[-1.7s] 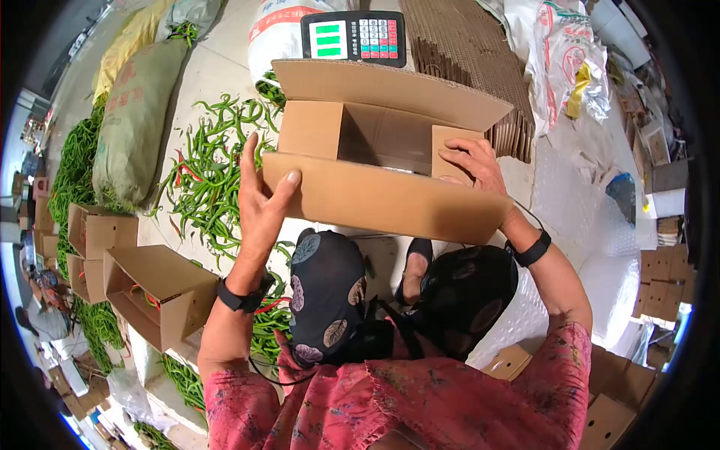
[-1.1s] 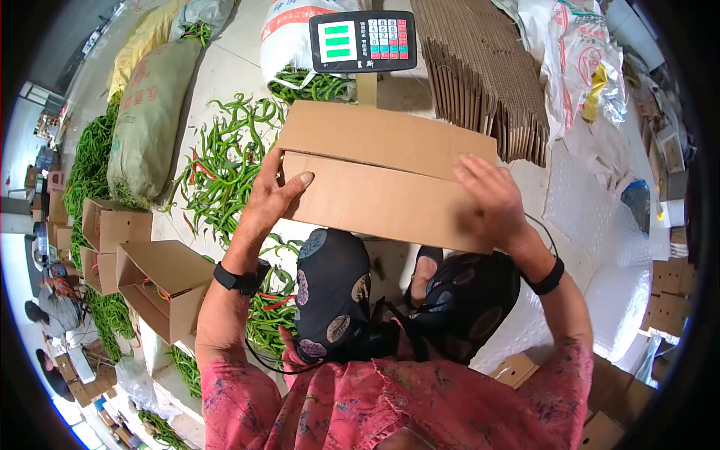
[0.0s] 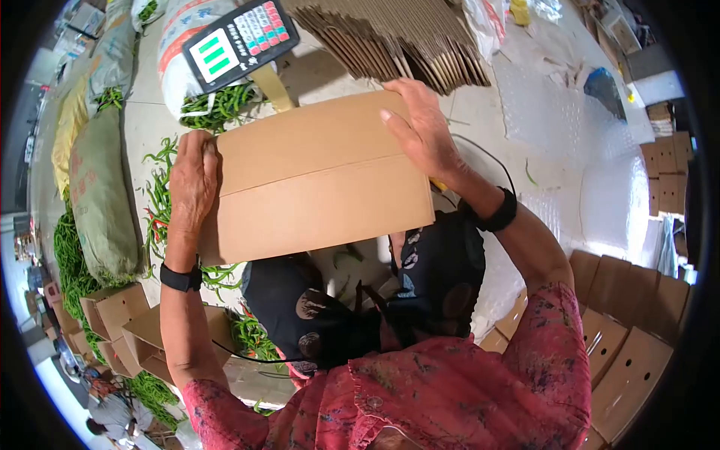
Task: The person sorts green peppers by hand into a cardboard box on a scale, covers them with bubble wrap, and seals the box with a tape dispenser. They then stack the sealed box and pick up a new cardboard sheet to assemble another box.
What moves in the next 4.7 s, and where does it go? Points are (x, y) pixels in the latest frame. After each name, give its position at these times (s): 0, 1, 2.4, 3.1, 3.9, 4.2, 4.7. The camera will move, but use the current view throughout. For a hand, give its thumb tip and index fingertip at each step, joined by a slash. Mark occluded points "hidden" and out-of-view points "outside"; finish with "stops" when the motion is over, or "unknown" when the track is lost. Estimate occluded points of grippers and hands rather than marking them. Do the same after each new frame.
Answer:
brown cardboard box: (317, 178) (316, 186) (316, 167) (304, 192) (304, 192) (271, 197) (272, 177)
yellow tape dispenser with tape roll: hidden (487, 196) (661, 212) (659, 279) (576, 13) outside (299, 7)
left hand: (210, 145)/(209, 139) (212, 139)/(211, 138) (209, 148)/(209, 138) (594, 215)/(588, 221) (211, 177)/(159, 128) (200, 138)/(172, 105) (218, 107)/(191, 82)
right hand: (387, 117)/(390, 85) (456, 209)/(461, 202) (658, 218)/(662, 202) (643, 306)/(664, 265) (593, 52)/(566, 14) outside (295, 11)/(301, 14)

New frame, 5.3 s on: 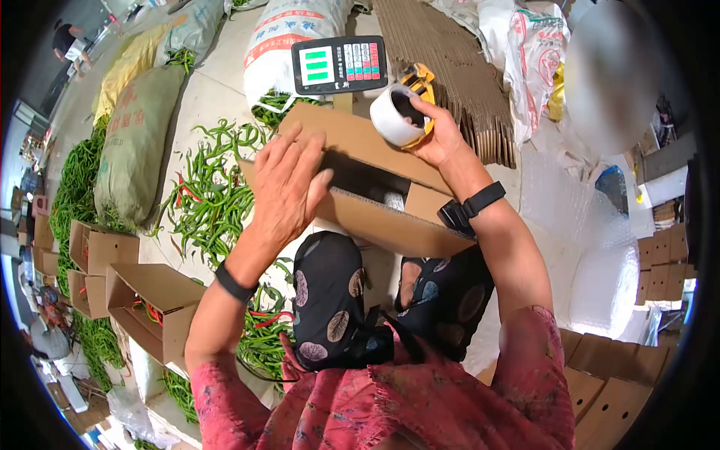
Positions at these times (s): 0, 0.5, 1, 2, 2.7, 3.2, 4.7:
brown cardboard box: (366, 186) (365, 173) (367, 180) (374, 185) (339, 187) (305, 194) (342, 199)
yellow tape dispenser with tape roll: (406, 106) (401, 107) (498, 150) (504, 123) (360, 147) (351, 155) (308, 166)
left hand: (331, 173)/(326, 129) (328, 117)/(319, 94) (309, 144)/(297, 120) (302, 147)/(296, 124) (292, 143)/(287, 128) (296, 144)/(316, 161) (283, 191)/(283, 201)
right hand: (412, 99)/(400, 94) (404, 102)/(391, 102) (498, 146)/(492, 144) (495, 133)/(497, 126) (365, 176)/(373, 130) (358, 182)/(358, 132) (323, 178)/(325, 147)

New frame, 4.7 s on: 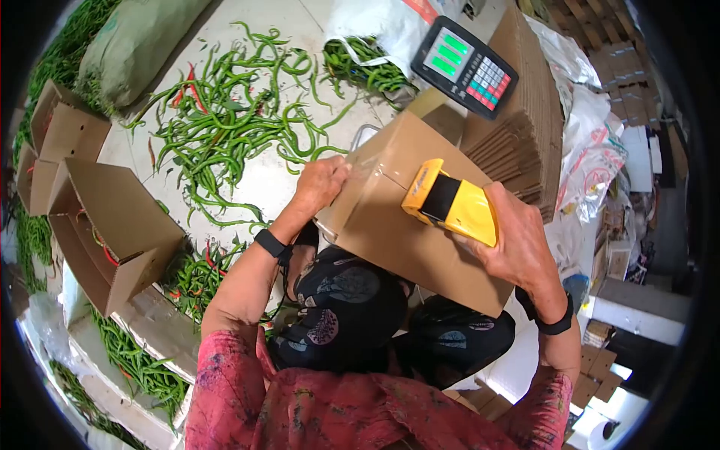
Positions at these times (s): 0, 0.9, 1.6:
brown cardboard box: (411, 219) (387, 211) (464, 252)
yellow tape dispenser with tape roll: (450, 205) (454, 206) (502, 229)
left hand: (341, 170)/(333, 179) (357, 139)/(355, 128) (484, 137)/(475, 111)
right hand: (464, 233)/(487, 202) (459, 234)/(480, 201) (507, 260)/(532, 221)

